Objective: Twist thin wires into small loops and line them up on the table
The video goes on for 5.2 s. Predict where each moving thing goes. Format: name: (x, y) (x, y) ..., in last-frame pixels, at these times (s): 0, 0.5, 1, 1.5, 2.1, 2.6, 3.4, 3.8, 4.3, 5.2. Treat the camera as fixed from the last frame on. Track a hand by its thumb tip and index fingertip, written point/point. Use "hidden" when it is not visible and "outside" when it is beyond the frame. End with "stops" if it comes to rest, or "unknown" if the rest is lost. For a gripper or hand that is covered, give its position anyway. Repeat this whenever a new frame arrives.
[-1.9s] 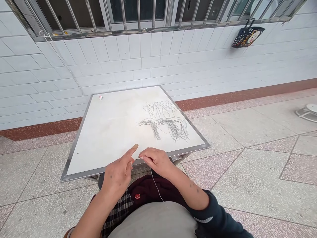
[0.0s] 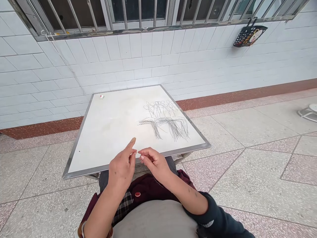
left hand: (133, 153)/(134, 139) (132, 153)/(134, 140) (130, 154)/(134, 140) (129, 153)/(132, 141) (131, 154)/(134, 139) (132, 154)/(135, 140) (130, 155)/(134, 141) (130, 154)/(131, 140) (137, 159)/(134, 149) (133, 155)/(127, 144)
right hand: (142, 157)/(139, 154) (142, 158)/(137, 156) (141, 160)/(138, 158) (140, 162)/(136, 158) (141, 161)/(137, 158) (140, 162)/(139, 161) (141, 163)/(138, 165) (142, 159)/(140, 161) (140, 162)/(140, 162) (139, 163)/(136, 162)

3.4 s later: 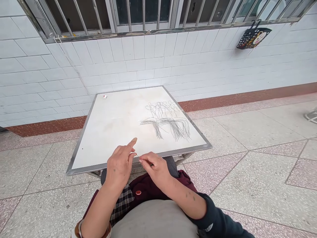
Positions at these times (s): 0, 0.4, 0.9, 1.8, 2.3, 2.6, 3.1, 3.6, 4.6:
left hand: (132, 152)/(136, 139) (132, 152)/(133, 138) (139, 156)/(136, 147) (135, 152)/(129, 142) (136, 154)/(129, 143) (134, 153)/(128, 143) (134, 153)/(128, 144) (134, 153)/(129, 145) (133, 154)/(124, 143)

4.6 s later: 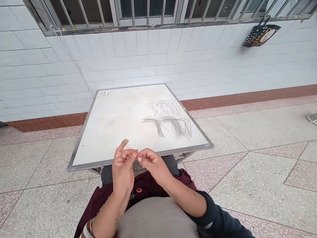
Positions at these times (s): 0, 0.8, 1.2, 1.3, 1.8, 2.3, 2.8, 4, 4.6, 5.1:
thin metal wire: (138, 155) (138, 152) (143, 155) (143, 153) (148, 145) (156, 120) hidden hidden hidden hidden
thin metal wire: hidden hidden hidden hidden hidden hidden hidden (139, 134) (140, 145) (138, 154)
left hand: (136, 152)/(126, 141) (135, 149)/(126, 139) (145, 156)/(134, 141) (146, 158)/(136, 142) (153, 163)/(146, 147) (162, 167)/(160, 157) (148, 146)/(146, 141) (133, 127)/(127, 123) (137, 146)/(132, 138) (134, 158)/(131, 147)
right hand: (138, 158)/(139, 160) (140, 155)/(139, 155) (143, 154)/(143, 155) (144, 152)/(144, 153) (150, 144)/(148, 144) (158, 122)/(156, 124) (157, 118)/(155, 121) (143, 138)/(142, 139) (142, 148)/(139, 142) (140, 157)/(136, 148)

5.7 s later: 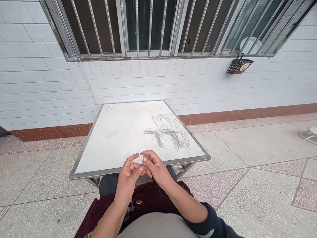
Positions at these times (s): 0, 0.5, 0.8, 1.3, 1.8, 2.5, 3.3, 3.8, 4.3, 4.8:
thin metal wire: (144, 163) (149, 164) (152, 164) (151, 171) (156, 156) (152, 168) (163, 154) (156, 171) (152, 167) (151, 166)
left hand: (143, 165)/(140, 155) (143, 168)/(143, 157) (137, 170)/(140, 158) (136, 186)/(142, 169) (117, 170)/(118, 159) (138, 177)/(142, 165) (111, 165)/(112, 154) (140, 162)/(146, 151) (141, 162)/(148, 150) (143, 164)/(150, 153)
right hand: (145, 159)/(141, 155) (148, 157)/(144, 158) (153, 161)/(149, 162) (153, 171)/(148, 174) (157, 155)/(153, 157) (153, 168)/(147, 171) (164, 155)/(160, 155) (152, 168)/(148, 162) (151, 165)/(148, 166) (152, 165)/(150, 167)

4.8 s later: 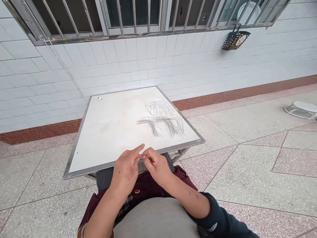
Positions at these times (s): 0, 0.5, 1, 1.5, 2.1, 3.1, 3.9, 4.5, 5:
thin metal wire: (145, 159) (146, 164) (145, 165) (140, 157) (139, 153) (147, 154) (146, 148) (141, 149) (138, 149)
left hand: (135, 158)/(143, 145) (134, 155)/(138, 143) (135, 155)/(137, 143) (137, 154)/(137, 142) (136, 151)/(135, 139) (147, 153)/(145, 142) (147, 145)/(142, 136) (135, 144)/(131, 136) (134, 143)/(130, 135)
right hand: (146, 158)/(144, 160) (142, 157)/(139, 156) (142, 156)/(138, 160) (140, 156)/(140, 160) (141, 155)/(139, 157) (151, 156)/(147, 158) (149, 152)/(146, 149) (152, 156)/(148, 155) (144, 153)/(143, 151)

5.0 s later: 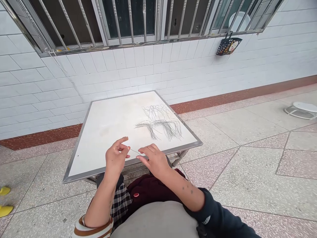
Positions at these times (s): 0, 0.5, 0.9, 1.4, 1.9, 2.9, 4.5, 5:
thin metal wire: (135, 151) (134, 154) (138, 151) (142, 155) (148, 152) (146, 143) hidden hidden
thin wire with looped end: hidden hidden hidden hidden hidden hidden (146, 113) (138, 116)
left hand: (132, 146)/(128, 138) (134, 149)/(131, 141) (133, 151)/(133, 141) (137, 151)/(136, 143) (139, 157)/(140, 148) (129, 147)/(129, 142) unknown
right hand: (141, 156)/(140, 153) (137, 158)/(137, 158) (141, 154)/(139, 154) (144, 147)/(144, 150) (148, 147)/(150, 150) (146, 143)/(147, 145) (147, 116)/(148, 115) (141, 118)/(143, 117)

